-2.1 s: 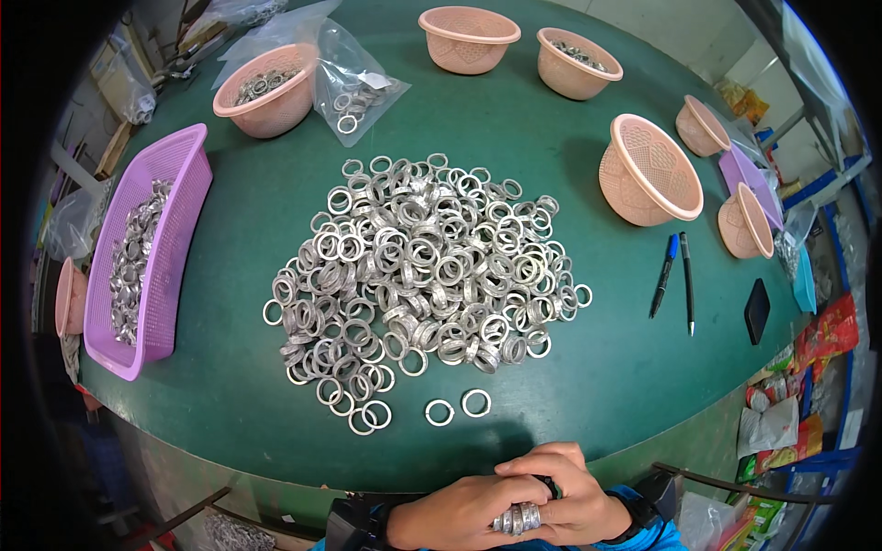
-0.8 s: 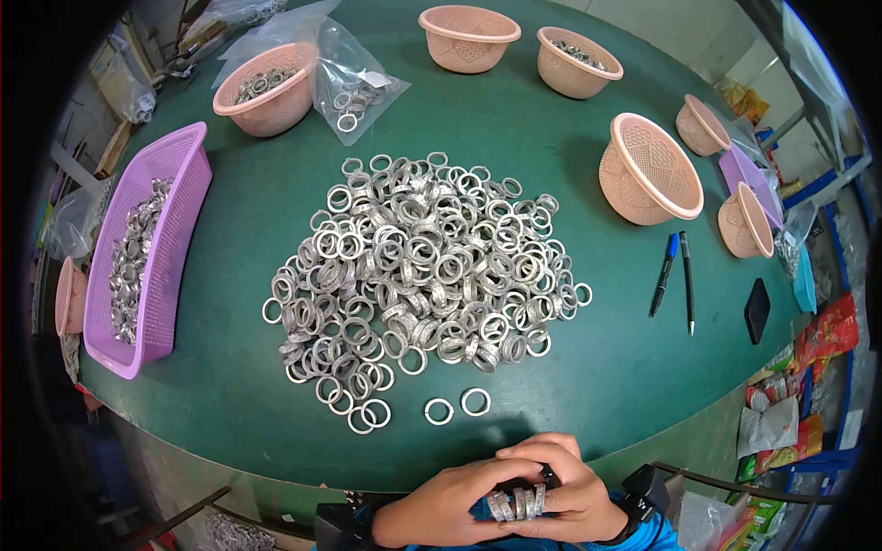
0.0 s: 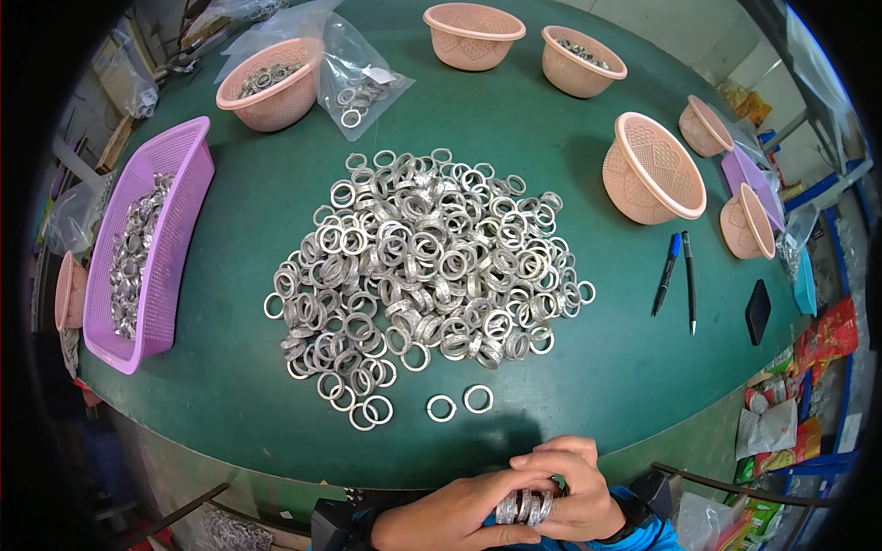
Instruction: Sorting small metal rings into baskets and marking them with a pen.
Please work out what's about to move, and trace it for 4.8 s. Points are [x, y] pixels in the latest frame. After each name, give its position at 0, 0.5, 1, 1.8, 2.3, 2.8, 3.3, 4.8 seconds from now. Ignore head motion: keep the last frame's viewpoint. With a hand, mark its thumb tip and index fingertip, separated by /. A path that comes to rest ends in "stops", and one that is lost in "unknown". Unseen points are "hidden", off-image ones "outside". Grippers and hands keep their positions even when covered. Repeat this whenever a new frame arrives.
left hand: [538, 538]/[552, 475] [535, 545]/[549, 486] [540, 544]/[544, 501] [527, 515]/[536, 481] [527, 513]/[541, 473] [521, 515]/[531, 471] [525, 503]/[530, 464] [514, 487]/[512, 475]
right hand: [518, 526]/[517, 504] [507, 512]/[512, 500] [508, 517]/[511, 506] [504, 544]/[501, 522] [502, 532]/[503, 510] [509, 523]/[511, 500] [532, 510]/[542, 492] [508, 419]/[518, 404]

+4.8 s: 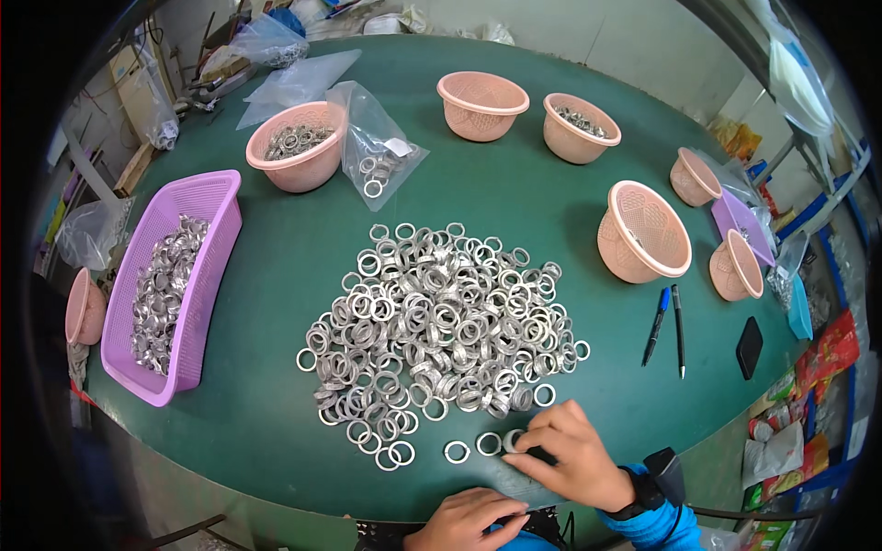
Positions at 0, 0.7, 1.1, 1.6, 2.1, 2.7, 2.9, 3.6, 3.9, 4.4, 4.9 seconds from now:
stack of silver metal rings: [514, 442] [428, 453] [441, 470] [480, 516] [491, 511] [498, 508] [498, 508] [497, 509] [500, 509] [504, 525] [505, 534]
left hand: [522, 517]/[520, 506] [466, 532]/[459, 525] [420, 507]/[411, 499] [479, 531]/[479, 490] [496, 530]/[495, 489] [505, 526]/[498, 485] [503, 525]/[496, 483] [495, 523]/[494, 485] [498, 526]/[497, 484] outside/[511, 503] outside/[515, 509]
right hand: [516, 460]/[525, 446] [440, 473]/[438, 456] [446, 488]/[451, 473] [479, 528]/[467, 515] [496, 533]/[474, 518] [504, 515]/[489, 505] [504, 517]/[487, 504] [488, 529]/[479, 515] [487, 532]/[478, 517] [494, 542]/[489, 523] [491, 546]/[485, 532]

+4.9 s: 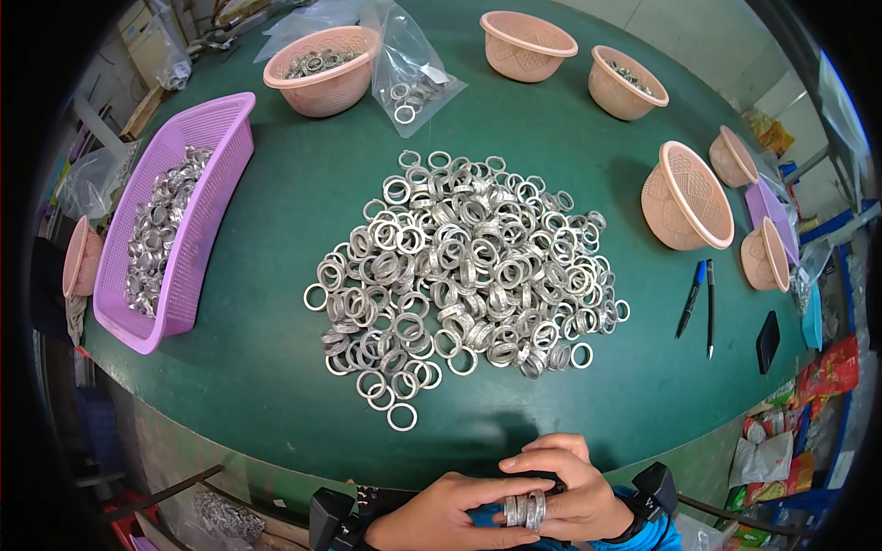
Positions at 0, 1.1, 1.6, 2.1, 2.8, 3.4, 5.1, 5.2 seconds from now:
stack of silver metal rings: [524, 511] [516, 520] [510, 516] [515, 515] [513, 506] [511, 514] [522, 474] [519, 470]
left hand: [518, 538]/[536, 483] [545, 527]/[548, 499] [531, 510]/[528, 483] [519, 505]/[536, 480] [527, 540]/[542, 482] [540, 532]/[540, 497] [499, 472]/[514, 460] [482, 460]/[508, 457]
right hand: [507, 524]/[504, 509] [511, 517]/[513, 510] [510, 550]/[502, 523] [500, 533]/[497, 516] [509, 528]/[509, 505] [507, 527]/[506, 510] [535, 495]/[543, 478] [546, 483]/[543, 474]

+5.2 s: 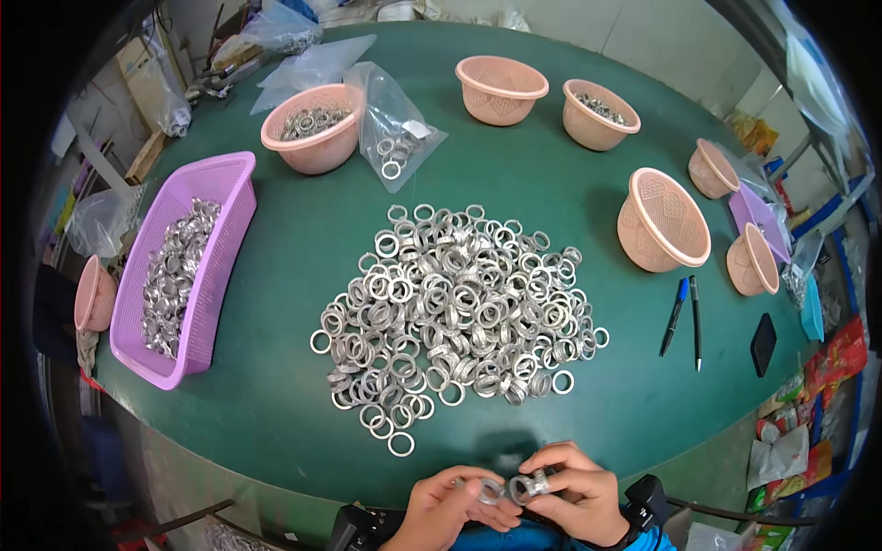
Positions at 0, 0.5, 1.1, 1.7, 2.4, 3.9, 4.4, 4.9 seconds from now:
stack of silver metal rings: [507, 488] [527, 465] [513, 470] [501, 473] [474, 489] [481, 525] stops
marker pen with blue cap: [674, 315] [674, 315] [674, 315] [671, 309] [609, 459] [594, 491] [595, 495] [599, 498]
silver metal ring: hidden hidden hidden [543, 450] [505, 457] [527, 500] [531, 503] [535, 509]
silver metal ring: hidden hidden [594, 373] [614, 397] stops
left hand: [473, 480]/[498, 477] [518, 488]/[514, 474] [422, 435]/[416, 425] [539, 465]/[536, 459] [503, 471]/[499, 467] [521, 521]/[518, 507] [524, 523]/[526, 507] [523, 529]/[523, 515]
right hand: [532, 497]/[529, 490] [538, 468]/[530, 474] [600, 375]/[596, 388] [662, 342]/[672, 349] [536, 466]/[547, 450] [527, 493]/[538, 474] [524, 496]/[529, 473] [532, 503]/[542, 484]

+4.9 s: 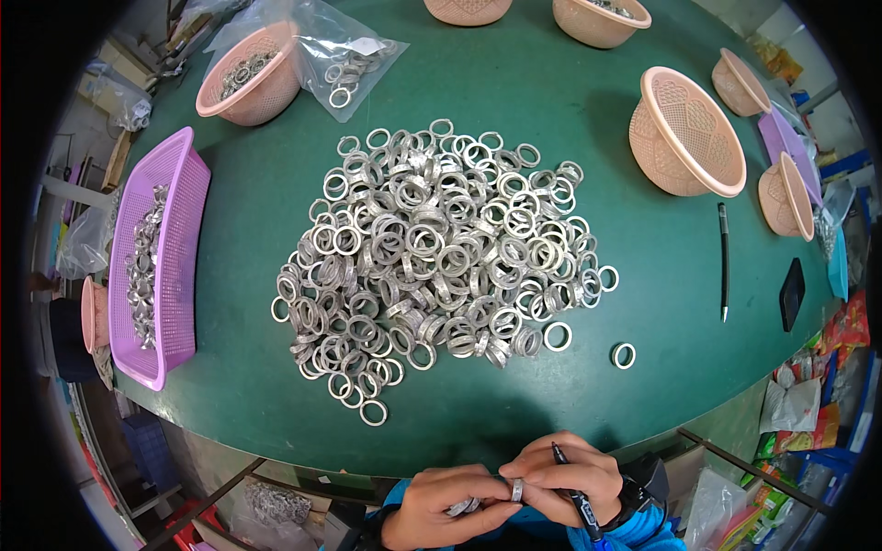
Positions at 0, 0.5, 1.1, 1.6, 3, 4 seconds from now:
stack of silver metal rings: [463, 507] [465, 511] [467, 503] [449, 477] [458, 481] [457, 480]
marker pen with blue cap: [580, 501] [588, 500] [587, 501] [582, 465] [589, 473] [590, 473]
silver metal ring: [517, 490] [522, 490] [521, 485] [486, 443] stops
left hand: [507, 507]/[505, 493] [508, 510]/[508, 497] [509, 497]/[508, 487] [484, 460]/[480, 454] stops
right hand: [515, 484]/[521, 470] [517, 485]/[527, 469] [522, 480]/[526, 460] [510, 464]/[523, 446] stops

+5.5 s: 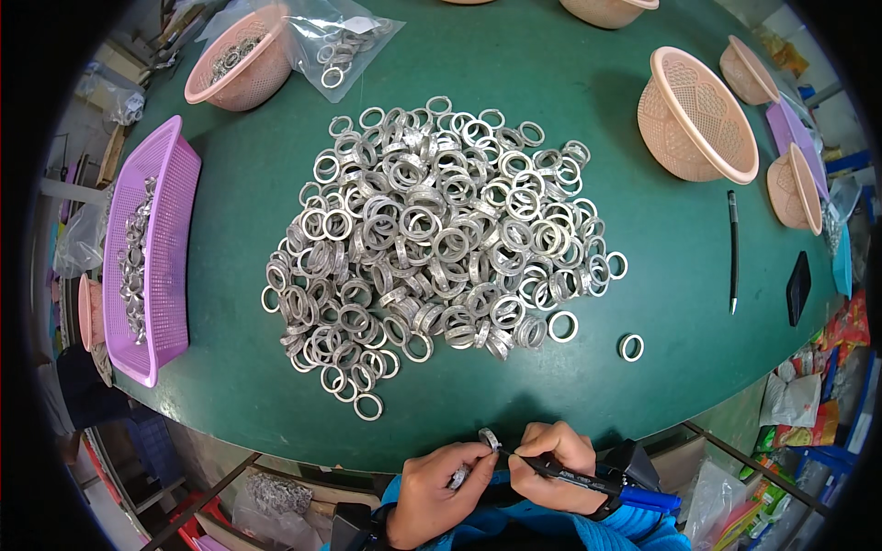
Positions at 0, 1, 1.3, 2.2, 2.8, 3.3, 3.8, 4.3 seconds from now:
stack of silver metal rings: [458, 477] [458, 476] [458, 476] [454, 490] [457, 496] [460, 501] stops
marker pen with blue cap: hidden [593, 480] [593, 480] [574, 480] [575, 482] [576, 483] [578, 489] [580, 490]
silver metal ring: [489, 438] [488, 439] [488, 439] [502, 463] [507, 474] [507, 477] [508, 479] [515, 479]
left hand: [493, 457]/[488, 449] [492, 458]/[487, 450] [492, 458]/[487, 450] [498, 480]/[497, 470] [502, 491]/[501, 476] [500, 496]/[502, 482] [503, 495]/[503, 481] [509, 497]/[510, 482]

